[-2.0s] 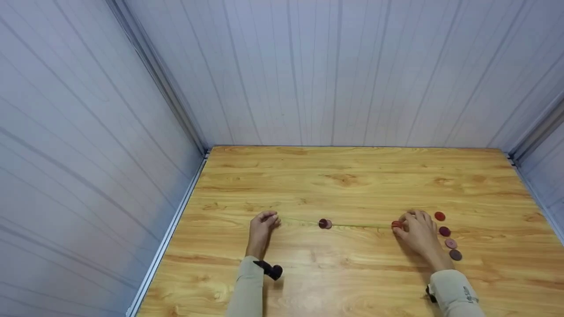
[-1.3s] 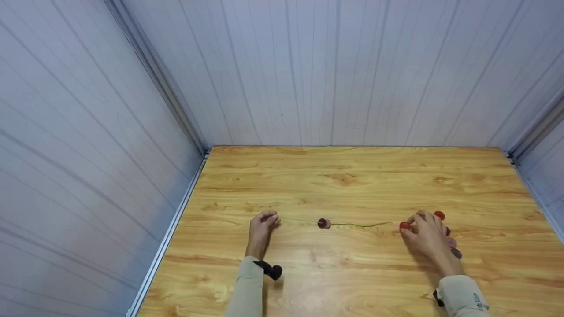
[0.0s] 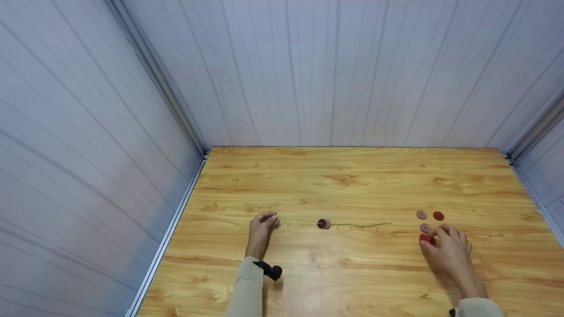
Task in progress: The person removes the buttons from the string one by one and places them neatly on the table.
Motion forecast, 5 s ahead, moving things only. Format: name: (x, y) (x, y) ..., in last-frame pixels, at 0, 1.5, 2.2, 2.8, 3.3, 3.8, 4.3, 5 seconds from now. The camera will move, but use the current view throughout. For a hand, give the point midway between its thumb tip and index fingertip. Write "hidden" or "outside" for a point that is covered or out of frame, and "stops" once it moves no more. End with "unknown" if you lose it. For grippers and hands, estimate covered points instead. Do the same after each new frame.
red button: (426, 238) (436, 253) stops
right hand: (420, 237) (432, 250) (432, 250) (433, 253) (428, 241) (404, 224) (374, 215) (346, 213)

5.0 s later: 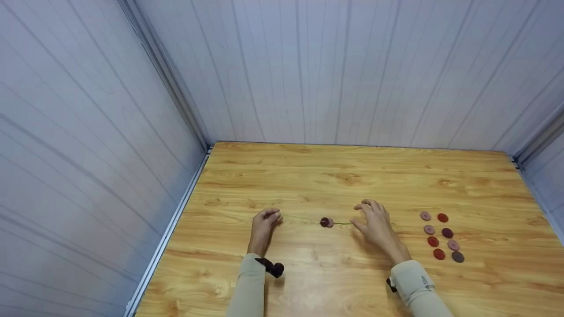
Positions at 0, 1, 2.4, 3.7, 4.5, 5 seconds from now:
pink button: (330, 223) (331, 223) (341, 221) (360, 220) (372, 220) (379, 221)
thin green string: (337, 223) (316, 221) (334, 222) stops
right hand: (350, 213) (328, 219) (338, 219) (357, 219) (370, 219) (377, 219)

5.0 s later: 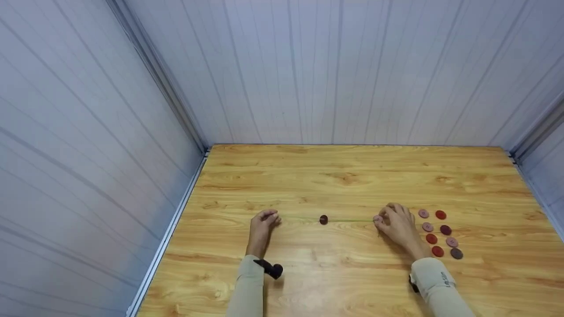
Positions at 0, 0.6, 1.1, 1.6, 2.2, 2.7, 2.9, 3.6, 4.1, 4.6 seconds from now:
pink button: (377, 219) (387, 220) (391, 220) (398, 220) (413, 224) (427, 235) (431, 239) (451, 255) (462, 263) (465, 265)
right hand: (375, 218) (385, 218) (389, 219) (396, 218) (411, 221) (423, 233) (428, 238) (448, 250) (457, 259) (459, 260)

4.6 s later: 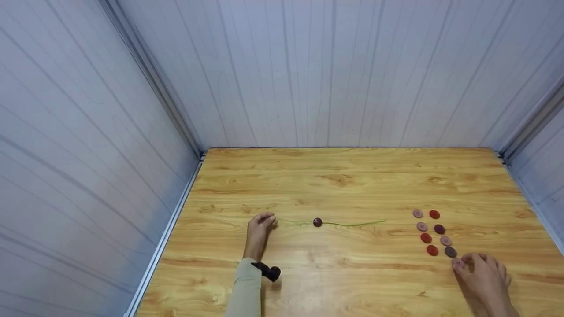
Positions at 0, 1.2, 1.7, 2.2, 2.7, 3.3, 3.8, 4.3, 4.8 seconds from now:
thin green string: (331, 224) (331, 223) (330, 223) (331, 223) (331, 223) (328, 223) (310, 224) (308, 224) (315, 223)
right hand: (453, 259) (449, 250) (417, 226) (377, 216) (348, 216) (327, 219) (317, 222) (313, 222) (321, 222)

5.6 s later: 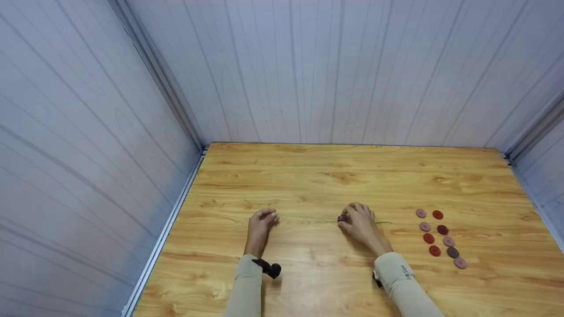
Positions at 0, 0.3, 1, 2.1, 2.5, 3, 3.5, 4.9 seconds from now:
dark maroon button: (342, 218) (349, 218) (361, 216) (379, 216) (384, 216) (391, 216) (395, 217) (413, 225)
right hand: (337, 218) (344, 217) (357, 216) (375, 215) (381, 215) (387, 215) (391, 217) (409, 223)

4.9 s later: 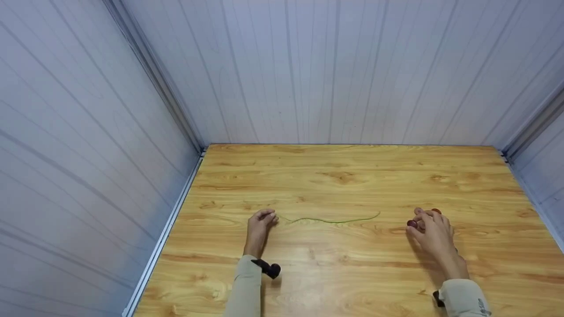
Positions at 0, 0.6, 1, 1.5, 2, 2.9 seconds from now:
dark maroon button: (412, 224) (422, 233) (433, 244) (440, 256) (441, 261) (441, 261)
right hand: (408, 222) (418, 231) (427, 242) (434, 253) (435, 259) (435, 258)

